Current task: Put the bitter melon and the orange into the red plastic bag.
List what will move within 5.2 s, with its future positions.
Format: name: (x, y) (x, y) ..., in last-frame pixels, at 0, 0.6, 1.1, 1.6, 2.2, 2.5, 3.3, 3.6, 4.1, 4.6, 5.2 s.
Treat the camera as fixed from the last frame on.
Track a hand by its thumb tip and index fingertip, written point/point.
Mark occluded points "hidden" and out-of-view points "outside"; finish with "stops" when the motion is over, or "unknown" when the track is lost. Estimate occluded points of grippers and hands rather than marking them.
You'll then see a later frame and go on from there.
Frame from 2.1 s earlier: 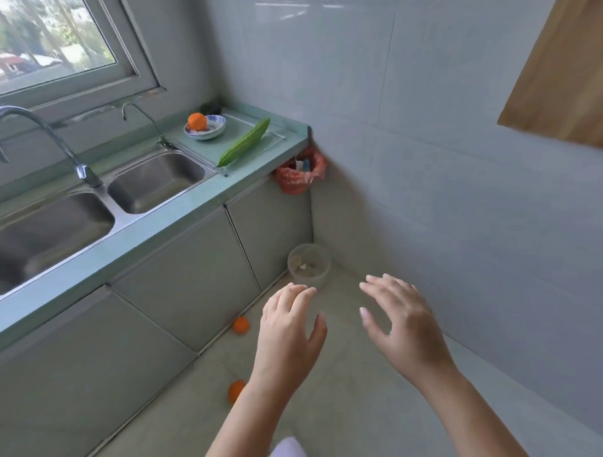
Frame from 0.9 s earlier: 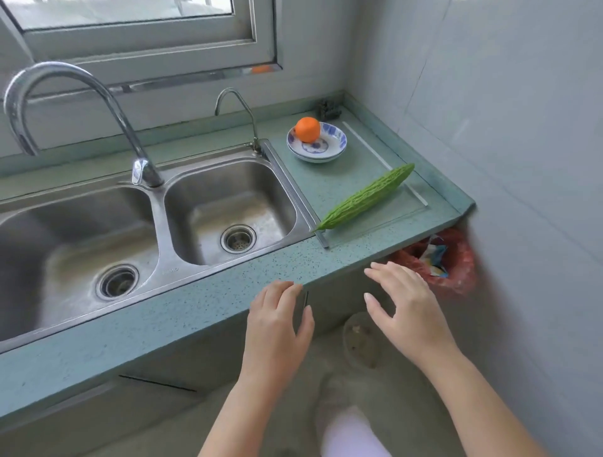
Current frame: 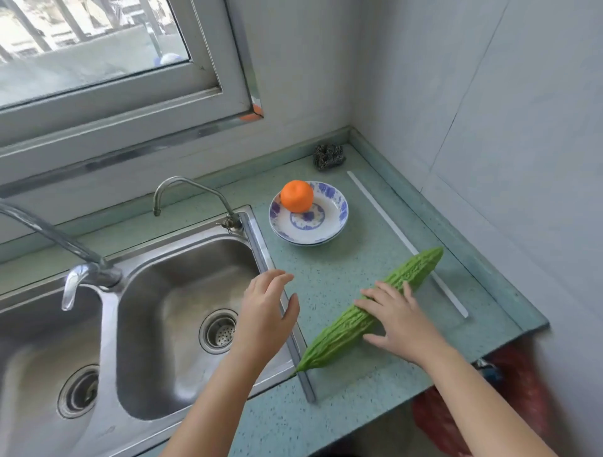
green bitter melon: (369, 309) (369, 286) (385, 227) (377, 217) (380, 223) (366, 236) outside outside hidden hidden hidden
orange: (297, 196) (297, 196) (297, 196) (300, 196) (294, 207) (271, 231) outside hidden hidden hidden hidden
left hand: (294, 295)/(289, 280) (280, 248)/(278, 234) (293, 204)/(289, 191) (309, 204)/(299, 183) (306, 215)/(293, 190) (287, 243)/(267, 213) outside unknown
right hand: (359, 330)/(350, 293) (338, 296)/(333, 266) (354, 218)/(365, 201) (349, 208)/(363, 192) (349, 212)/(360, 194) (328, 228)/(337, 202) outside outside unknown

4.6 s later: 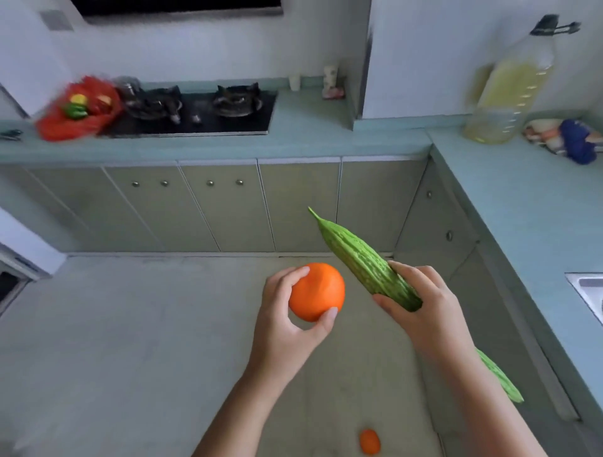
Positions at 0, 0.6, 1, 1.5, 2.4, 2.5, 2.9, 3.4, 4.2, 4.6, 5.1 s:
green bitter melon: (415, 303) (258, 215) (156, 161) (88, 153) (39, 113) (35, 108) (27, 104) (56, 100) (88, 121) (85, 118) (81, 112)
orange: (316, 292) (170, 230) (66, 168) (19, 173) outside outside outside outside (25, 91) (42, 97) (63, 107)
left hand: (333, 309)/(311, 267) (182, 232)/(161, 219) (72, 167)/(59, 162) (34, 175)/(4, 165) outside outside outside outside (31, 94)/(21, 84) (44, 98)/(43, 91) (61, 106)/(67, 105)
right hand: (375, 298)/(385, 265) (227, 221)/(227, 198) (126, 167)/(124, 148) (69, 156)/(67, 142) (11, 112)/(14, 102) (10, 110)/(12, 99) (3, 106)/(6, 94) (38, 104)/(36, 95) (71, 120)/(68, 116) (68, 114)/(70, 109) (72, 103)/(80, 100)

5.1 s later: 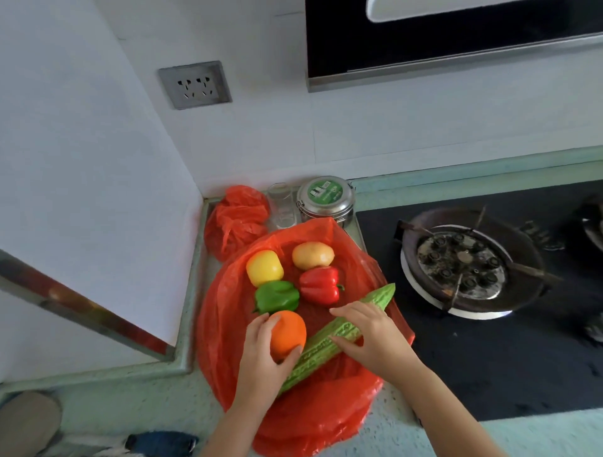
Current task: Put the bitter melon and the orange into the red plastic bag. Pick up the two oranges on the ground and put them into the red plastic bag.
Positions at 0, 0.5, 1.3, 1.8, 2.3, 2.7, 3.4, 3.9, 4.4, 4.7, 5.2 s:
green bitter melon: (334, 339) (329, 343) (320, 353) (320, 353) hidden hidden hidden hidden hidden hidden hidden
left hand: (301, 348)/(281, 316) (300, 349)/(284, 318) (366, 435)/(373, 390) outside unknown
right hand: (331, 337)/(329, 309) (334, 339)/(335, 309) outside/(448, 450) unknown

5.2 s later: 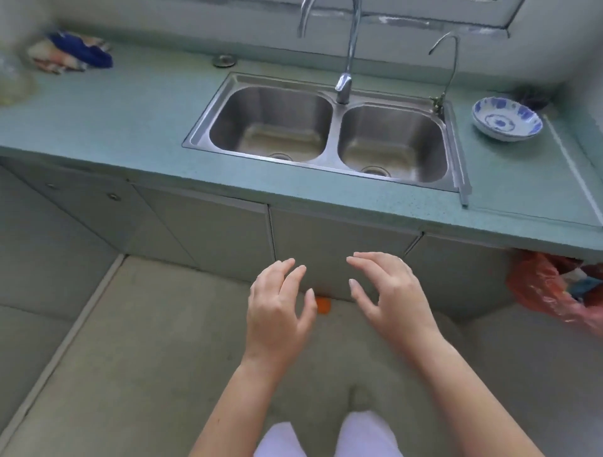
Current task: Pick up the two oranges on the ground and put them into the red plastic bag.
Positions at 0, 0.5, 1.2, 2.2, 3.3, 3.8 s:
orange: (270, 346) (270, 346) (270, 346) (275, 347) (257, 355) (253, 341)
orange: (322, 305) (322, 305) (322, 305) (322, 305) (305, 309) (290, 304)
left hand: (307, 289)/(300, 270) (276, 296)/(264, 289) (272, 328)/(264, 325) (282, 346)/(269, 338) (263, 352)/(249, 348) (258, 334)/(242, 330)
right hand: (353, 278)/(349, 261) (309, 270)/(303, 262) (300, 309)/(300, 303) (322, 318)/(318, 307) (303, 315)/(299, 302) (288, 313)/(285, 295)

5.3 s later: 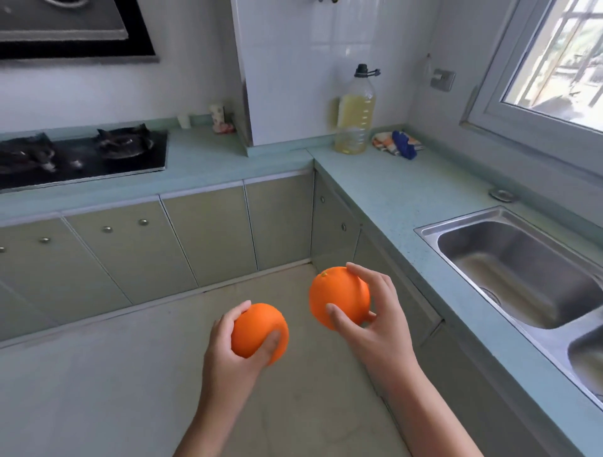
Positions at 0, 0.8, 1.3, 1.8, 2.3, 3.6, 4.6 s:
orange: (259, 334) (32, 271) outside outside outside outside outside
orange: (339, 298) (77, 229) (21, 154) outside outside outside outside
left hand: (278, 341)/(254, 301) (44, 267)/(29, 254) (3, 180)/outside outside outside outside outside
right hand: (329, 313)/(341, 265) (69, 238)/(83, 207) (19, 159)/(23, 140) outside outside outside outside

